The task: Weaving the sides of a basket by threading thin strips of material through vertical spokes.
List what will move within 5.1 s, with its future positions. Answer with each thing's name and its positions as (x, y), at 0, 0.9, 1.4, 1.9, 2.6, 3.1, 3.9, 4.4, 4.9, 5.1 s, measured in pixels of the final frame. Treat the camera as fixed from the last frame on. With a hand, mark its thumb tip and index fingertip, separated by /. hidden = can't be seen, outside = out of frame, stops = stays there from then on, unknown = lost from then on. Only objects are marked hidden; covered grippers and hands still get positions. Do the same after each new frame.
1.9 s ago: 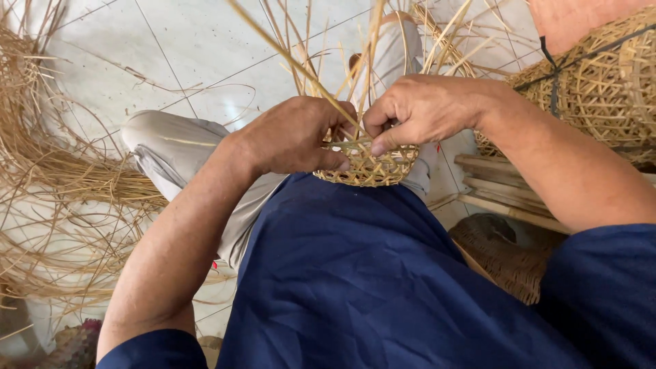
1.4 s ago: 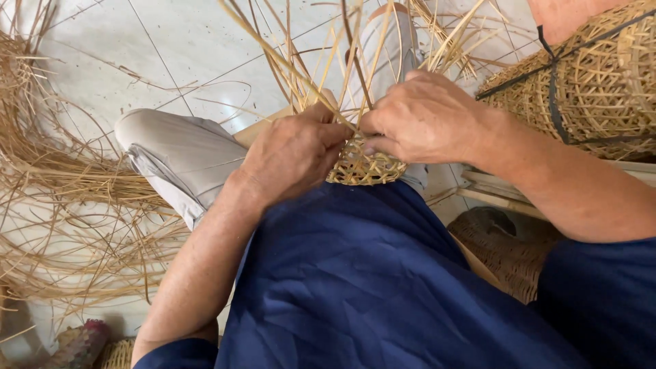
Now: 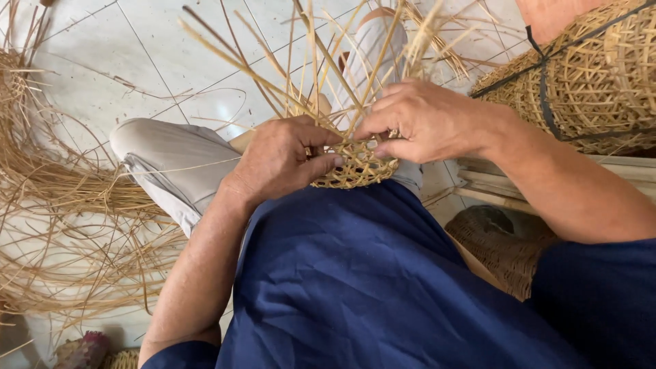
left hand: (332, 160)/(339, 146) (344, 168)/(346, 141) (341, 168)/(345, 142) (339, 169)/(340, 149) (348, 172)/(350, 147) (340, 166)/(348, 141) (341, 174)/(339, 147) (339, 171)/(338, 150) stops
right hand: (373, 151)/(360, 141) (373, 150)/(374, 142) (351, 115)/(353, 116) (334, 137)/(334, 116) (348, 124)/(340, 132) (380, 98)/(370, 88) (340, 124)/(338, 128) (322, 115)/(315, 111) (391, 34)/outside (349, 116)/(326, 128)

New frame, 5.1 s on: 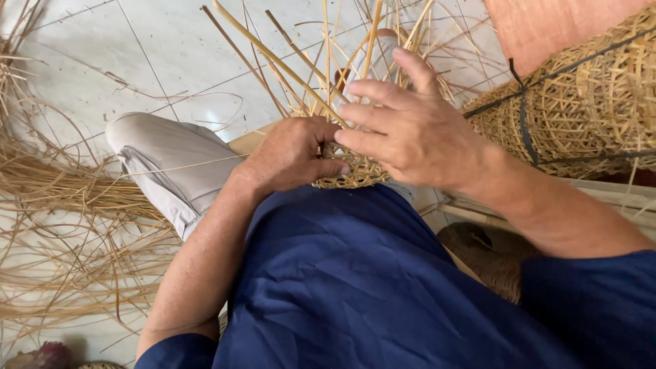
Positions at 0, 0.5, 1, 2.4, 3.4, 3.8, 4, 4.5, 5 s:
left hand: (341, 176)/(340, 155) (347, 180)/(346, 156) (352, 177)/(343, 157) (346, 154)/(343, 157) (343, 160)/(335, 160) (319, 197)/(307, 193) (316, 162)/(332, 135) (323, 153)/(315, 152) (328, 169)/(303, 168)
right hand: (360, 125)/(339, 134) (379, 126)/(369, 147) (370, 152)/(363, 140) (391, 133)/(379, 149) (358, 156)/(383, 166) (362, 148)/(380, 162) (359, 149)/(374, 164) (353, 157)/(369, 171) (353, 163)/(370, 173)

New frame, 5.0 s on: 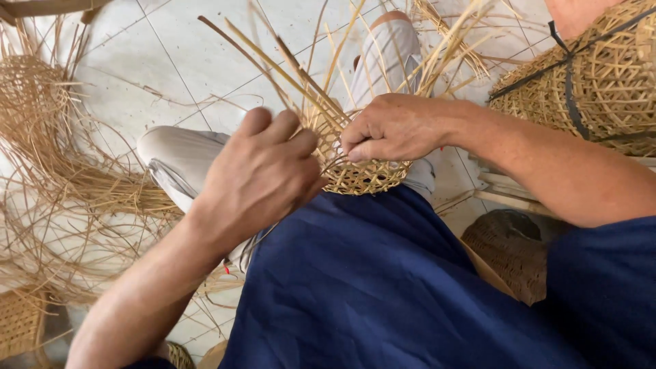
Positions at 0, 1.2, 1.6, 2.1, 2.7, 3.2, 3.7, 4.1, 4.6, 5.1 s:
left hand: (322, 168)/(297, 170) (338, 168)/(322, 127) (329, 152)/(332, 149) (336, 151)/(327, 152) (338, 132)/(332, 141) (344, 152)/(344, 144) (341, 156)/(339, 146) (341, 158)/(339, 147) (343, 156)/(341, 152) (341, 147)/(345, 139)
right hand: (353, 158)/(372, 167) (364, 154)/(360, 159) (366, 142)/(378, 154) (363, 143)/(370, 154) (366, 139)/(368, 151) (371, 155)/(370, 154) (368, 156)/(362, 151) (369, 160)/(360, 150) (369, 147)/(364, 150) (359, 125)/(358, 123)

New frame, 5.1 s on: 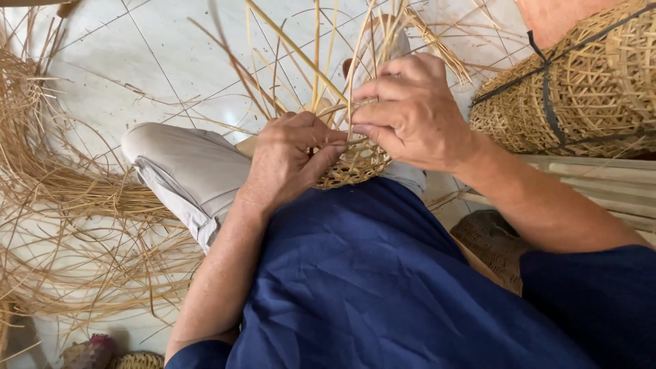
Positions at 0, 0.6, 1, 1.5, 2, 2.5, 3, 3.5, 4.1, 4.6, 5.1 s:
left hand: (339, 149)/(343, 140) (348, 139)/(338, 132) (350, 147)/(340, 142) (345, 151)/(341, 140) (334, 168)/(339, 145) (337, 163)/(329, 134) (330, 184)/(322, 163) (318, 144)/(322, 128) (289, 161)/(257, 169) (250, 83)/(237, 123) (352, 176)/(338, 135)
right hand: (357, 126)/(356, 124) (336, 144)/(337, 127) (348, 121)/(344, 128) (361, 117)/(353, 125) (349, 113)/(348, 131) (376, 121)/(383, 144) (358, 138)/(356, 144) (352, 148)/(352, 155) (357, 146)/(354, 154) (364, 151)/(359, 162) (379, 152)/(373, 159)

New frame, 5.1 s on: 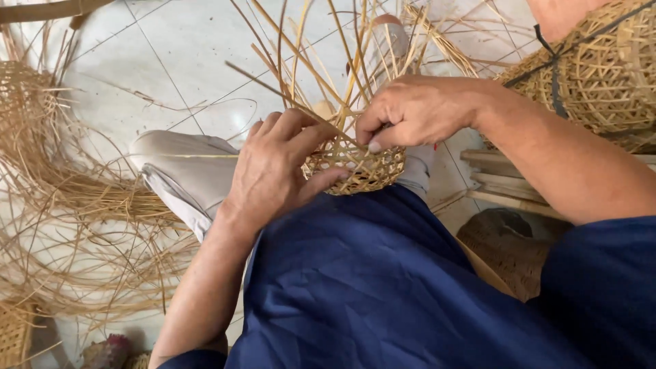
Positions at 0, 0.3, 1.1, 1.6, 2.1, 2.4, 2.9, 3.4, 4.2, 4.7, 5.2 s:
small unfinished woven basket: (358, 164) (361, 164) (361, 168) (363, 167) (358, 160) (361, 159) (363, 157) (365, 156) (364, 157) (360, 148) (353, 155)
left hand: (351, 172)/(336, 131) (357, 166)/(335, 116) (340, 169)/(350, 155) (332, 157)/(334, 155) (348, 163)/(339, 145) (351, 165)/(346, 141) (343, 153)/(346, 140) (342, 150)/(347, 137) (343, 152)/(334, 154) (335, 148)/(337, 136) (336, 150)/(335, 142)
right hand: (379, 149)/(373, 156) (384, 148)/(375, 154) (380, 146)/(376, 165) (376, 145)/(376, 158) (368, 151)/(363, 144) (373, 150)/(366, 146) (374, 141)/(364, 136) (343, 93)/(360, 99) (341, 133)/(344, 134) (364, 67)/(345, 62) (367, 158)/(335, 116)

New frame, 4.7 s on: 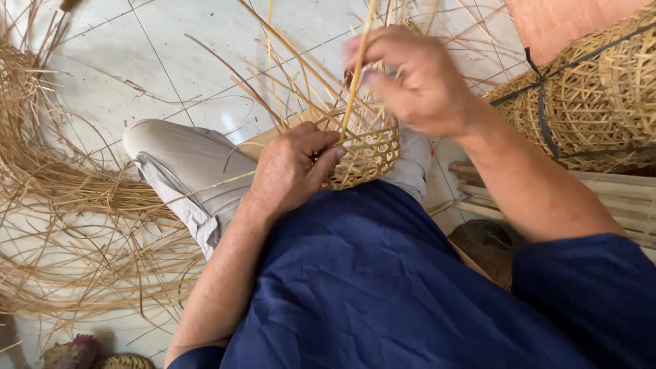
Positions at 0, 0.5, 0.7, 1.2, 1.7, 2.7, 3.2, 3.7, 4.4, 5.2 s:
left hand: (337, 155)/(339, 143) (338, 157)/(337, 149) (341, 158)/(345, 142) (337, 151)/(335, 145) (353, 146)/(345, 142) (354, 145)/(360, 143) (358, 148)/(359, 147) (356, 150)/(355, 150) (357, 146)/(350, 146) (351, 153)/(341, 149)
right hand: (370, 77)/(352, 72) (368, 166)/(339, 124) (368, 165)/(357, 132) (369, 161)/(352, 130) (375, 164)/(358, 126) (380, 156)/(369, 119) (389, 130)/(375, 136) (383, 139)/(370, 129) (377, 142)/(386, 147) (375, 143)/(377, 151)

